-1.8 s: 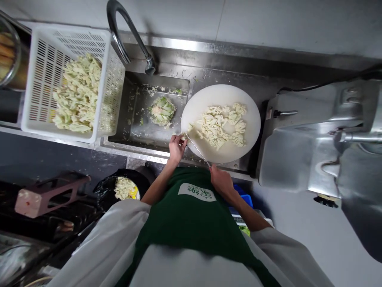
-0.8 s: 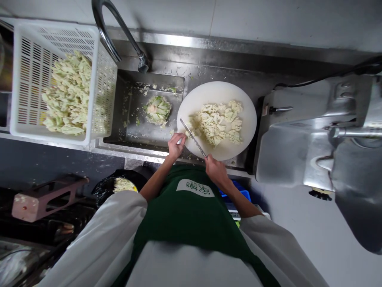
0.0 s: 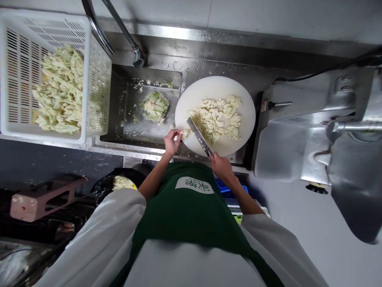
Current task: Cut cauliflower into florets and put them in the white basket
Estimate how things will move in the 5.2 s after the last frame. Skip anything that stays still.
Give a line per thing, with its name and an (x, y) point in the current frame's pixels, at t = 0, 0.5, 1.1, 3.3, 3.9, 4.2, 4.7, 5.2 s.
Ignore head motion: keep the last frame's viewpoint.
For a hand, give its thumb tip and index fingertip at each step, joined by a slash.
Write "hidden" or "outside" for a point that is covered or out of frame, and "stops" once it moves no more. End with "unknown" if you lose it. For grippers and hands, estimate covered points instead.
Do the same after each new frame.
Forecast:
steel cleaver: (200, 137) (193, 135) (214, 138) (211, 169) (203, 164) (203, 165) (204, 160) (202, 150)
large cauliflower florets with stems: hidden hidden hidden hidden (168, 135) (165, 132) (159, 125) (139, 111)
left hand: (182, 134)/(182, 134) (183, 133)/(183, 135) (193, 135)/(189, 125) (171, 132)/(169, 134) (172, 132)/(170, 133) (172, 129)/(172, 131) (160, 126)/(161, 125) (141, 113)/(144, 110)
right hand: (210, 157)/(212, 158) (205, 155)/(207, 157) (219, 157)/(219, 159) (203, 186)/(206, 193) (194, 181)/(198, 189) (194, 182)/(198, 190) (197, 178)/(200, 184) (198, 170)/(202, 175)

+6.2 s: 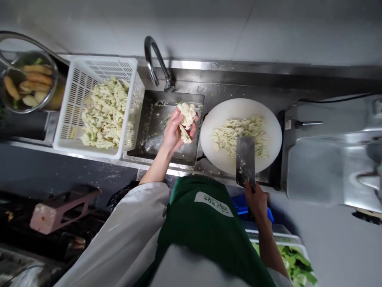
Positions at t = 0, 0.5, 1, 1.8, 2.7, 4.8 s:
steel cleaver: (246, 162) (240, 160) (224, 161) (264, 161) (270, 161) (272, 167)
left hand: (180, 110)/(186, 112) (108, 112)/(102, 112) (105, 175)/(100, 175) (221, 149)/(220, 143) (214, 130)/(213, 127) (249, 126)/(246, 119)
right hand: (246, 183)/(246, 184) (243, 180)/(243, 182) (234, 179)/(236, 183) (259, 183)/(257, 184) (267, 183)/(262, 185) (267, 186)/(261, 188)

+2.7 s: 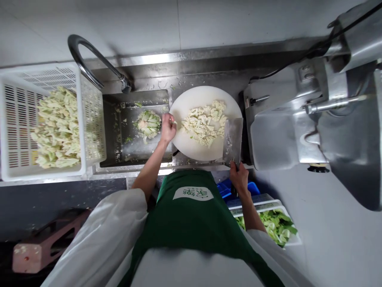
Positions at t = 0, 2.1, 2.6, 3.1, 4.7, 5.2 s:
steel cleaver: (233, 142) (236, 146) (233, 146) (231, 145) (246, 150) (245, 150)
handful of cut florets: hidden (202, 110) (60, 132) hidden hidden hidden
handful of cut florets: hidden hidden hidden hidden (209, 115) (147, 106)
left hand: (178, 124)/(176, 121) (209, 113)/(205, 107) (58, 126)/(70, 121) unknown
right hand: (232, 162)/(230, 165) (234, 165)/(231, 168) (231, 165)/(230, 168) (229, 164)/(229, 168) (241, 167)/(239, 173) (240, 168)/(237, 172)

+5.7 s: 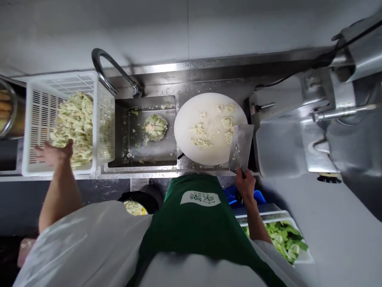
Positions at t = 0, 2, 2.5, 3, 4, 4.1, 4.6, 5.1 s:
steel cleaver: (241, 148) (239, 143) (232, 140) (233, 139) (194, 130) (195, 131) (192, 129) (191, 130)
cauliflower piece: hidden hidden hidden (216, 138) (194, 144) stops
right hand: (238, 168)/(236, 172) (239, 164)/(239, 166) (233, 158)/(236, 156) (235, 158)/(237, 157) (203, 150)/(204, 147) (204, 150)/(205, 147) stops

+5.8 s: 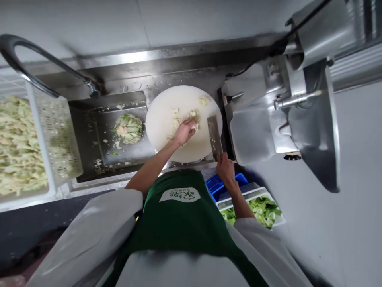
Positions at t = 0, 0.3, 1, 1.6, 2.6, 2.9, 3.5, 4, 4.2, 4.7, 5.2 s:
steel cleaver: (215, 139) (205, 143) (206, 139) (202, 128) (205, 126) (202, 127) (224, 126) (214, 121) (211, 119) (213, 118) (206, 117)
cauliflower floret cluster: (204, 100) (204, 100) (204, 100) (204, 100) (204, 100) (204, 100) (205, 102) (202, 111) (200, 111) (199, 109) (197, 110)
left hand: (197, 129)/(198, 127) (194, 135)/(196, 135) (189, 122)/(190, 123) (194, 115)/(194, 118) (190, 117)/(191, 119) (190, 117)/(191, 120) (206, 104)/(207, 101) (203, 111)/(205, 110) (202, 113)/(203, 108) (205, 110)/(202, 105) (201, 109)/(201, 111)
right hand: (219, 157)/(220, 156) (213, 162)/(215, 161) (213, 156)/(214, 155) (211, 146)/(212, 146) (216, 144)/(217, 145) (212, 145)/(213, 145) (228, 144)/(229, 144) (219, 140)/(220, 139) (217, 137)/(217, 136) (218, 136)/(218, 136) (214, 139)/(213, 136)

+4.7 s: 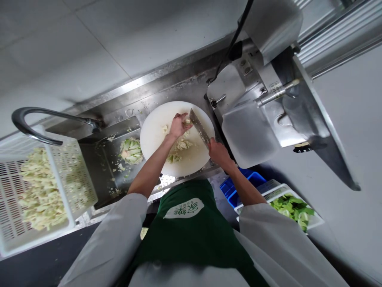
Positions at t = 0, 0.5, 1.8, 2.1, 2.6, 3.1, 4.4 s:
steel cleaver: (200, 128) (193, 129) (211, 130) (206, 129) (201, 132) (201, 130) (191, 133)
handful of cut florets: hidden hidden (182, 135) (182, 137) (191, 131) (196, 136) hidden
left hand: (191, 123)/(188, 118) (187, 122)/(187, 124) (176, 141)/(171, 128) (187, 158)/(175, 138) (200, 141)/(192, 121) (197, 148)/(200, 136) unknown
right hand: (209, 145)/(210, 144) (205, 149)/(205, 145) (220, 148)/(222, 147) (215, 147)/(218, 147) (211, 149)/(212, 148) (211, 149)/(213, 148) (203, 149)/(207, 148)

